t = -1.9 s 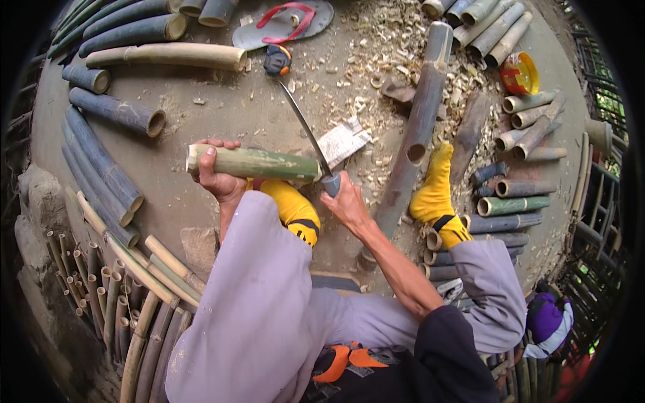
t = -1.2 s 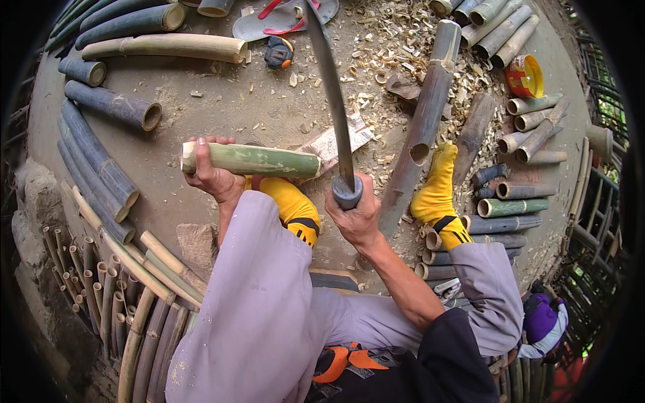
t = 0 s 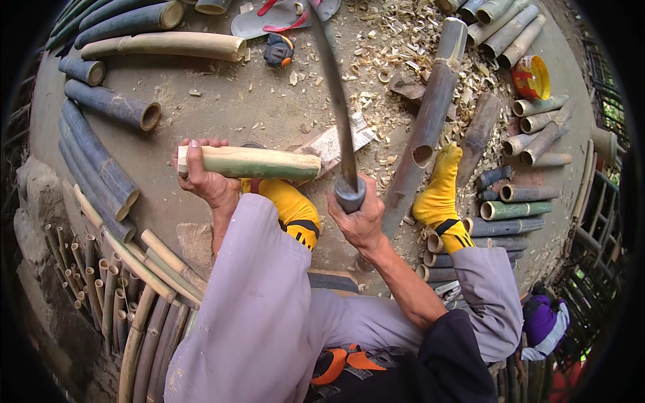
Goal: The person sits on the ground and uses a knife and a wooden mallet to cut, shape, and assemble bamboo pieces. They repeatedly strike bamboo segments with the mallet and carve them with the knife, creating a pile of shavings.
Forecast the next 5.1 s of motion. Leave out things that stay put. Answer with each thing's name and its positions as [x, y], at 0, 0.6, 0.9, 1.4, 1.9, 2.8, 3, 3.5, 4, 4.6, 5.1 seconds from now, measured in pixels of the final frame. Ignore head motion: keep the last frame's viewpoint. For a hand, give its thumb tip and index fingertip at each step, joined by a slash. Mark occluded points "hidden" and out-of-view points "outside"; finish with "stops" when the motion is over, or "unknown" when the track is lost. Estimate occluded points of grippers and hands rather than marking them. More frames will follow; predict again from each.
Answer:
long knife with grey handle: [339, 106] [309, 136] [342, 132] [328, 162] [311, 136] [312, 136] [337, 106] [333, 136] [329, 166] [316, 133] [316, 131]
left hand: [191, 144]/[189, 141] [198, 155]/[190, 142] [200, 159]/[194, 143] [193, 148]/[186, 143] [194, 157]/[188, 141] [190, 145]/[182, 140] [192, 154]/[183, 145] [194, 161]/[185, 144] [184, 160]/[178, 149] [180, 157]/[180, 148] [182, 164]/[171, 151]

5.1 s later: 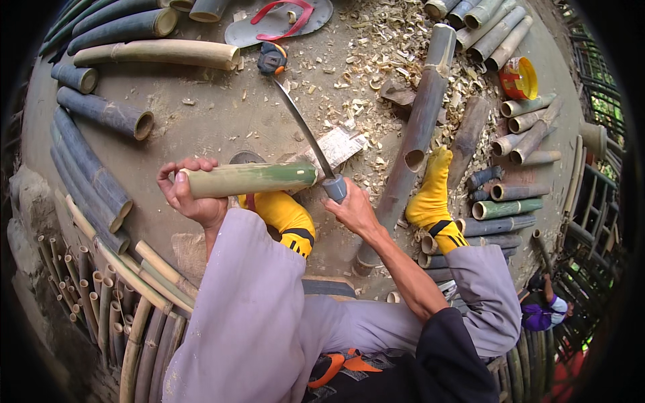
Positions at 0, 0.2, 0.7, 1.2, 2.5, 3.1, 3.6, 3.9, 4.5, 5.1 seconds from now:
short green and tan bamboo piece: [248, 178] [243, 169] [241, 120] [391, 127] [473, 186] [454, 172] [436, 151] [436, 157] [447, 175] [535, 186]
long knife with grey handle: [311, 139] [366, 114] [527, 199] [498, 210] [510, 224] stops
pale wooden chopping block: [328, 154] [328, 154] [328, 154] [328, 154] [299, 155] [266, 158] stops
left hand: [180, 173]/[169, 160] [192, 170]/[175, 151] [255, 101]/[235, 72] [444, 184]/[466, 126] [310, 166]/[315, 121] [432, 189]/[450, 158] [434, 182]/[449, 148] [436, 178]/[447, 151] [441, 190]/[452, 162] [489, 195]/[497, 162]
right hand: [325, 199]/[336, 186] [374, 182]/[388, 168] [510, 233]/[520, 231] [479, 237]/[491, 238] [482, 215]/[497, 196] [477, 194]/[479, 174] [520, 187]/[537, 135] [454, 151]/[451, 139] [489, 183]/[462, 173] [596, 208]/[564, 153]

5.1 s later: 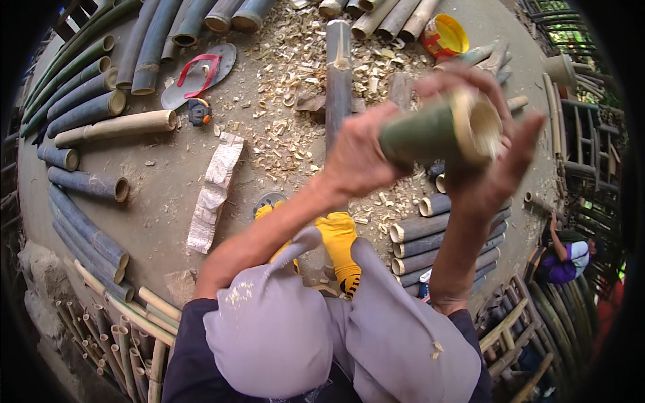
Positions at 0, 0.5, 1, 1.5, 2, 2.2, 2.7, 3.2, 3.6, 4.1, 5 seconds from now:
short green and tan bamboo piece: [438, 131] [172, 192] [143, 182] stops
long dark bamboo pole with hole: [339, 126] [339, 126] [340, 153] [376, 166] [397, 150] [389, 109] [413, 91] [343, 156] [221, 161] [142, 168] [137, 138]
long pale bamboo pole with hole: [114, 127] [114, 127] [114, 127] [114, 127] [114, 127] [114, 127] [114, 127] [114, 127] [114, 127] [114, 127] [196, 160]
left hand: [402, 162]/[397, 126] [207, 172]/[191, 154] [353, 175]/[345, 165] [340, 133]/[382, 131] [364, 95]/[384, 92] [385, 133]/[389, 92] [397, 179]/[379, 77] [327, 123]/[340, 116] [243, 153]/[247, 138] [154, 137]/[121, 134] [270, 203]/[278, 168]
right hand: [524, 114]/[449, 77] [435, 190]/[437, 180] [556, 258]/[560, 244] [415, 325]/[438, 268] [445, 322]/[483, 286] [379, 292]/[399, 268] [368, 264]/[381, 238] [439, 308]/[467, 264] [349, 259]/[357, 223] [349, 232]/[351, 209] [347, 186]/[348, 171]

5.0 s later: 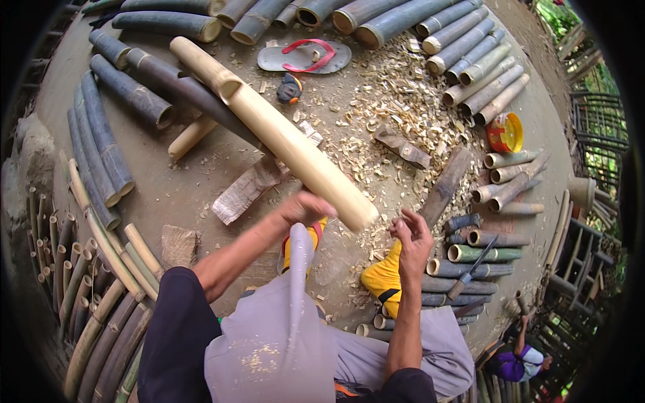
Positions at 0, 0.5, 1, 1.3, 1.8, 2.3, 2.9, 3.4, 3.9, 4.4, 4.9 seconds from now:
short green and tan bamboo piece: [199, 131] [199, 131] [209, 117] [208, 129] [277, 135] [346, 172] [385, 194] [469, 242] [467, 203] [450, 202] [458, 204]
long pale bamboo pole with hole: [277, 134] [306, 166] [396, 188] [397, 186] stops
left hand: [330, 209]/[346, 181] [313, 265]/[316, 257] [189, 145]/[182, 126] [196, 158]/[183, 141] [213, 112]/[219, 90] [311, 109]/[320, 105] [376, 118]/[389, 119] [476, 200]/[480, 177] [466, 214]/[485, 188] [436, 215]/[455, 189] [445, 215]/[458, 188]
right hand: [395, 223]/[399, 210] [332, 257]/[344, 229] [351, 254]/[368, 251] [364, 249]/[384, 242] [346, 202]/[360, 176] [368, 239]/[390, 216] [390, 255]/[381, 232] [442, 302]/[454, 271] [417, 217]/[430, 199] [430, 190]/[438, 176] [488, 175]/[489, 165]

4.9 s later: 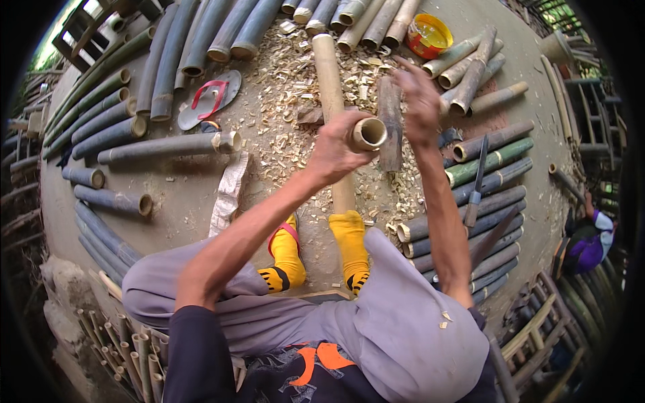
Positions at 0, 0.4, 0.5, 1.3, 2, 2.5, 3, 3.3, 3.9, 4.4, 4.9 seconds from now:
short green and tan bamboo piece: [365, 135] [376, 144] [373, 144] [367, 148] [373, 148] [370, 144] [384, 143] stops
long dark bamboo pole with hole: [167, 147] [167, 147] [167, 147] [167, 147] [167, 147] [167, 147] [167, 147] [170, 143] [288, 105] [382, 169] [388, 168]
brown wooden mallet: [389, 125] [401, 113] [408, 110] [546, 197] [435, 162] [428, 159] [446, 177] [390, 220] [383, 208] stops
left hand: [379, 152]/[373, 120] [422, 150]/[419, 128] [419, 148]/[416, 127] [414, 145]/[410, 126] [418, 147]/[412, 132] [415, 146]/[410, 130] [351, 137]/[336, 110] [197, 134]/[192, 147] [367, 182]/[334, 160] [365, 175]/[374, 140] [369, 182]/[370, 162]
right hand: [394, 86]/[393, 77] [405, 140]/[407, 128] [412, 147]/[415, 132] [492, 238]/[529, 191] [421, 210]/[465, 168] [416, 214]/[458, 168] [410, 223]/[450, 187] [381, 256]/[403, 223] [392, 178]/[438, 106] [431, 237]/[440, 172] [422, 246]/[438, 179]

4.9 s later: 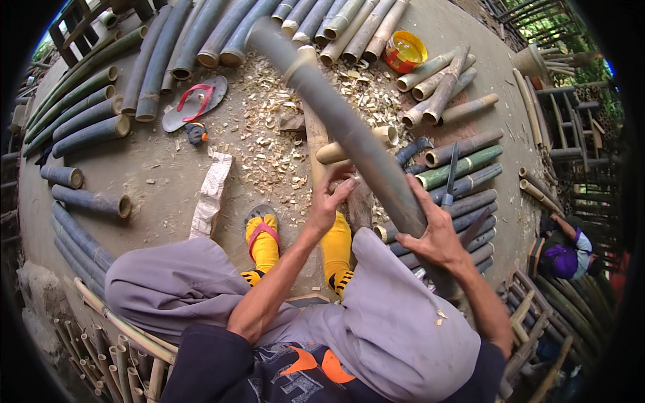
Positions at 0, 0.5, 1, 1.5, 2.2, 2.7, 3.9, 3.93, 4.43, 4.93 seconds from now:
short green and tan bamboo piece: [348, 148] [363, 143] [343, 148] [343, 148] [343, 148] [343, 148] [343, 148] [337, 146] [149, 16] [90, 174]
long dark bamboo pole with hole: [370, 158] [416, 123] [418, 122] [376, 117] [384, 116] [388, 127] [351, 126] [347, 127] [179, 69] [111, 169]
long pale bamboo pole with hole: [319, 156] [319, 156] [319, 156] [319, 156] [319, 156] [319, 156] [319, 156] [308, 156] [140, 88] [74, 205]
left hand: [348, 179]/[348, 163] [362, 160]/[361, 131] [378, 167]/[365, 149] [406, 178]/[398, 166] [399, 180]/[391, 170] [386, 177]/[375, 163] [397, 174]/[383, 161] [397, 173]/[381, 158] [217, 11]/[202, 19] [120, 171]/[104, 165]
right hand: [402, 236]/[412, 173] [393, 194]/[422, 148] [389, 194]/[416, 142] [471, 89]/[484, 78] [369, 92]/[397, 73] [364, 118]/[390, 97] [414, 254]/[411, 237] [414, 253]/[412, 234] [349, 213]/[355, 191] [342, 239]/[344, 223]

